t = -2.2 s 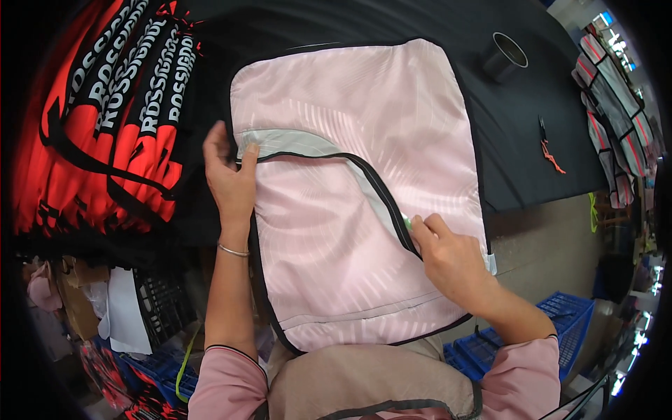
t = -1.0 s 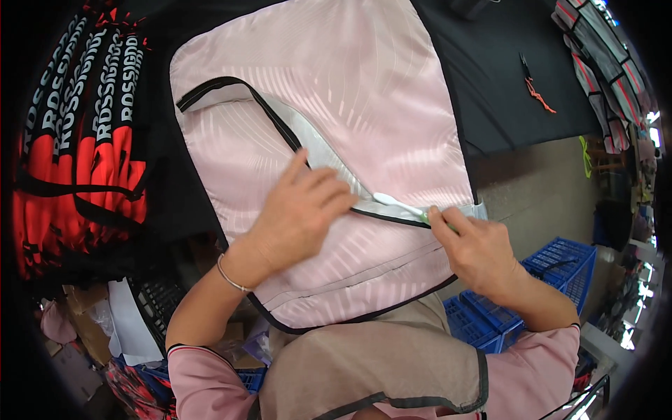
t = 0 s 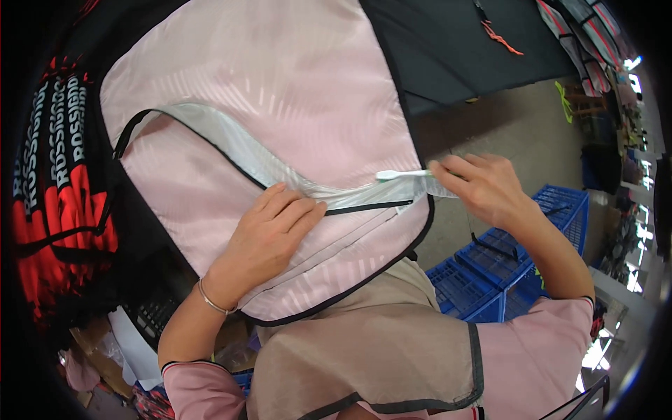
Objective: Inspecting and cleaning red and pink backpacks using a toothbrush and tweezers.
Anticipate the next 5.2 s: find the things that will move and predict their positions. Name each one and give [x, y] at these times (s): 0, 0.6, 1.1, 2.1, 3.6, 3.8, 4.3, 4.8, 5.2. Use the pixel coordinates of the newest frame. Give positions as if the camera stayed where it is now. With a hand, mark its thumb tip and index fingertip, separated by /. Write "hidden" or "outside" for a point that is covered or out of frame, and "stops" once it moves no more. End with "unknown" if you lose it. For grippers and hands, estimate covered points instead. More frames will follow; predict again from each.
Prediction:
pink-lined red backpack: [275, 152] [280, 152] [279, 177] [272, 144] [257, 110] [265, 118] [262, 123] [242, 124] [242, 134]
green and white toothbrush: [418, 173] [400, 176] [450, 172] [497, 133] [451, 93] [433, 86] [433, 53] [409, 84] outside
left hand: [297, 230]/[321, 207] [292, 229]/[316, 207] [252, 240]/[272, 214] [251, 282]/[238, 254] [270, 259]/[262, 246] [296, 270]/[290, 257] [318, 274]/[315, 253] [229, 267]/[233, 245] [226, 288]/[196, 260]
right hand: [455, 185]/[437, 169] [442, 176]/[424, 165] [470, 196]/[464, 177] [459, 158]/[452, 146] [440, 114]/[422, 115] [429, 112]/[408, 118] [416, 93]/[406, 94] [388, 135]/[393, 144] [434, 4]/[433, 9]

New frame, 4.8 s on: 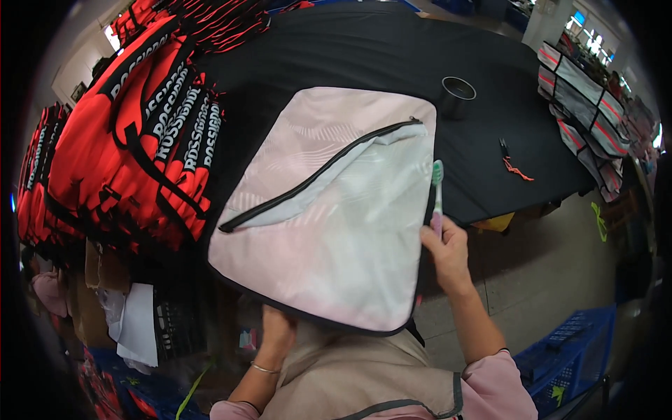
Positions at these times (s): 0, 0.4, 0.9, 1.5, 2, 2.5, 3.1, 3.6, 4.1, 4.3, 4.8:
pink-lined red backpack: [334, 205] [333, 211] [344, 199] [355, 236] [340, 231] [342, 231] [343, 231] [349, 233] [339, 232] [335, 232] [342, 236]
green and white toothbrush: [438, 199] [477, 127] [536, 221] [377, 147] [360, 157] [319, 160] [316, 161] [316, 177] [321, 197] [338, 222] [371, 250]
left hand: [279, 300]/[289, 289] [275, 307]/[257, 282] [236, 215]/[236, 193] [338, 179]/[339, 174] [292, 168]/[292, 161] [299, 157]/[305, 139] [303, 160]/[305, 140] [295, 179]/[304, 142] [286, 194]/[297, 171] [278, 214]/[289, 209] [277, 214]/[288, 209]
right hand: [422, 230]/[424, 238] [461, 147]/[464, 150] [506, 246]/[510, 250] [379, 174]/[376, 164] [365, 181]/[363, 165] [326, 190]/[324, 165] [321, 193]/[322, 172] [333, 206]/[328, 192] [352, 224]/[333, 204] [376, 247]/[350, 225] [403, 278]/[380, 254]

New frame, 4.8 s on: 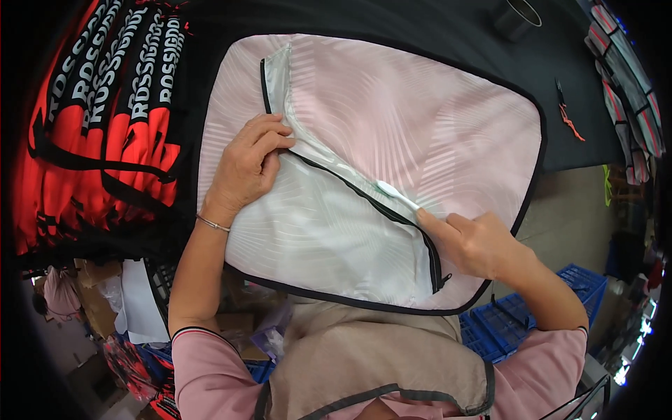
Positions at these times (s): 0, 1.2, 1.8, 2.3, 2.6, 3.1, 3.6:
pink-lined red backpack: [362, 173] [372, 173] [365, 179] [359, 179] [370, 175] stops
green and white toothbrush: [405, 201] [415, 217] [425, 266] [430, 254] [445, 247] [447, 266] [436, 292]
left hand: [273, 150]/[288, 142] [382, 247]/[398, 244] [378, 261]/[391, 264] [373, 281]/[403, 274] [408, 267]/[418, 270] [403, 274]/[414, 277] [402, 273]/[407, 271]
right hand: [442, 239]/[418, 209] [447, 261]/[432, 230] [448, 304]/[440, 275] [446, 298]/[443, 266] [452, 291]/[455, 261] [454, 308]/[453, 280] [440, 333]/[443, 303]

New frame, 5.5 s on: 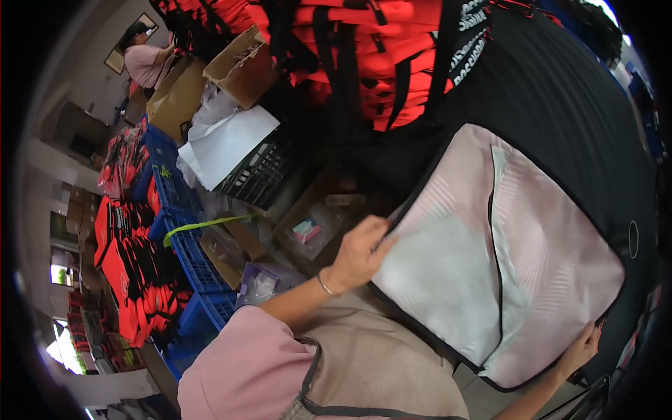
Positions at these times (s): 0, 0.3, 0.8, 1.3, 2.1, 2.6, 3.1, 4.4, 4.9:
pink-lined red backpack: [499, 257] [525, 250] [494, 234] [503, 240] [540, 250] [550, 230] [573, 242] [533, 282] [533, 251]
left hand: [398, 238]/[390, 229] [419, 325]/[415, 318] [406, 330]/[422, 325] [381, 304]/[412, 278] [596, 147]/[574, 144] [560, 131]/[540, 131] [558, 262]/[613, 241] [413, 329]/[394, 338] [499, 349]/[509, 322]

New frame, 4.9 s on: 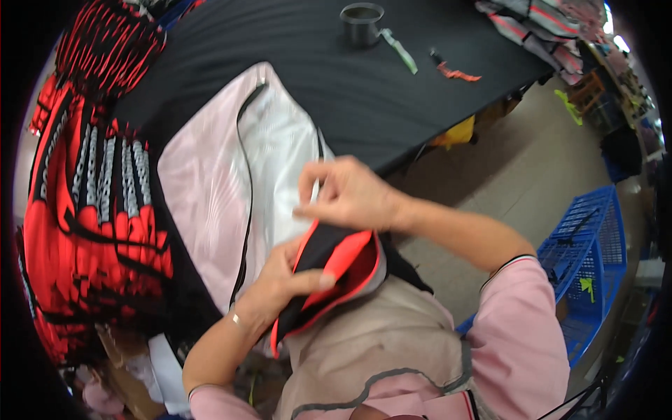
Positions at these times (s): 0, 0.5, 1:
pink-lined red backpack: [262, 205] [253, 219] [253, 206]
left hand: [339, 279]/[340, 239] [354, 283]/[348, 275] [279, 289]/[279, 274]
right hand: [300, 214]/[313, 203] [298, 206]/[290, 197] [288, 281]/[272, 256]

